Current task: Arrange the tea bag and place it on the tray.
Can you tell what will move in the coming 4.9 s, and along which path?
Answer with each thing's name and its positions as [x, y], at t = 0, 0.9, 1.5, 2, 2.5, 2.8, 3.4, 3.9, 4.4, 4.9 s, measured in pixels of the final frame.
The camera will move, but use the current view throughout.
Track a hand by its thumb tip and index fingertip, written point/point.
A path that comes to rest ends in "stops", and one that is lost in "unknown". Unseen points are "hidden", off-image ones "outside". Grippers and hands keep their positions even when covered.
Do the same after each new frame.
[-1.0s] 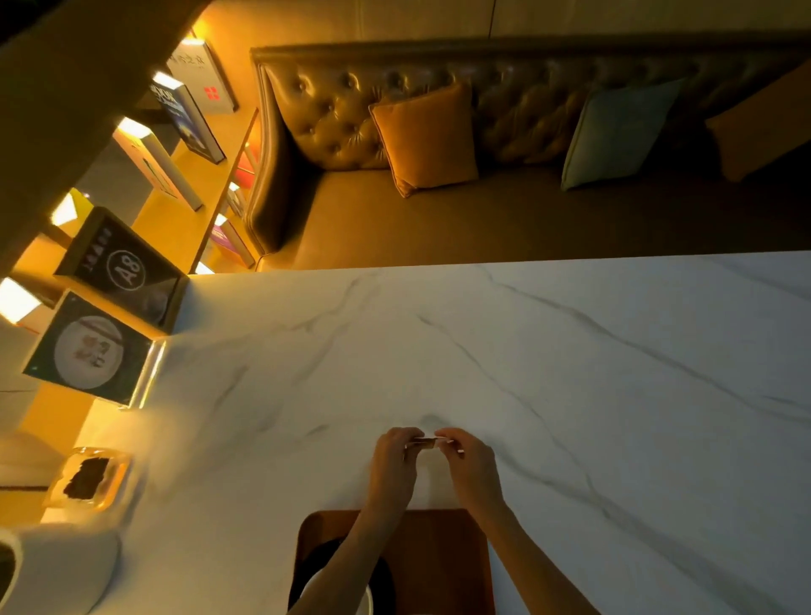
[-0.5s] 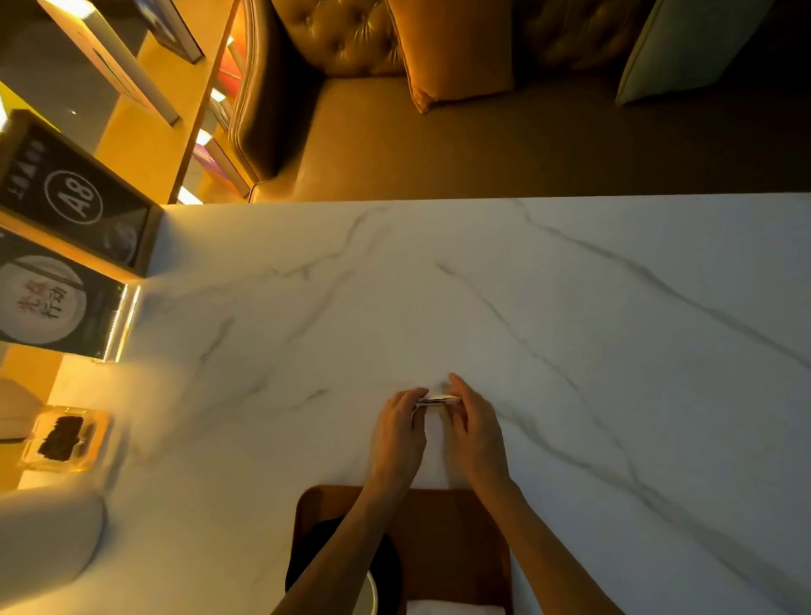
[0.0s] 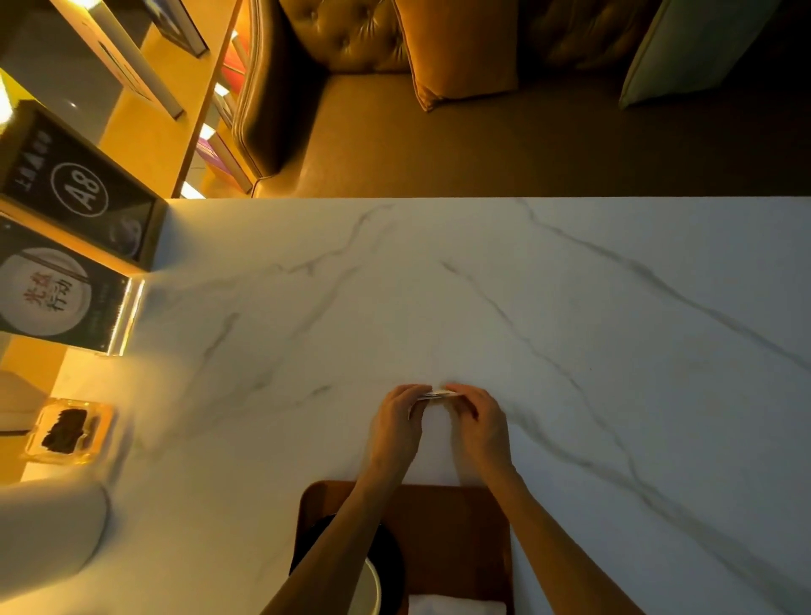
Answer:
small brown and white tea bag packet: [438, 396] [459, 571] [459, 570] [462, 558] [457, 540] [457, 541] [455, 535] stops
left hand: [423, 400]/[429, 388] [439, 581]/[441, 564] [440, 582]/[439, 567] [442, 566]/[443, 558] [430, 549]/[434, 544] [434, 559]/[444, 529] [430, 589]/[447, 538] [433, 585]/[449, 536] [435, 578]/[448, 531] [438, 579]/[449, 532]
right hand: [454, 397]/[446, 388] [486, 585]/[485, 568] [491, 579]/[493, 560] [491, 567]/[493, 552] [481, 550]/[486, 525] [472, 565]/[476, 530] [473, 564]/[472, 538] [475, 566]/[473, 539] [472, 563]/[471, 530] [473, 565]/[471, 530]

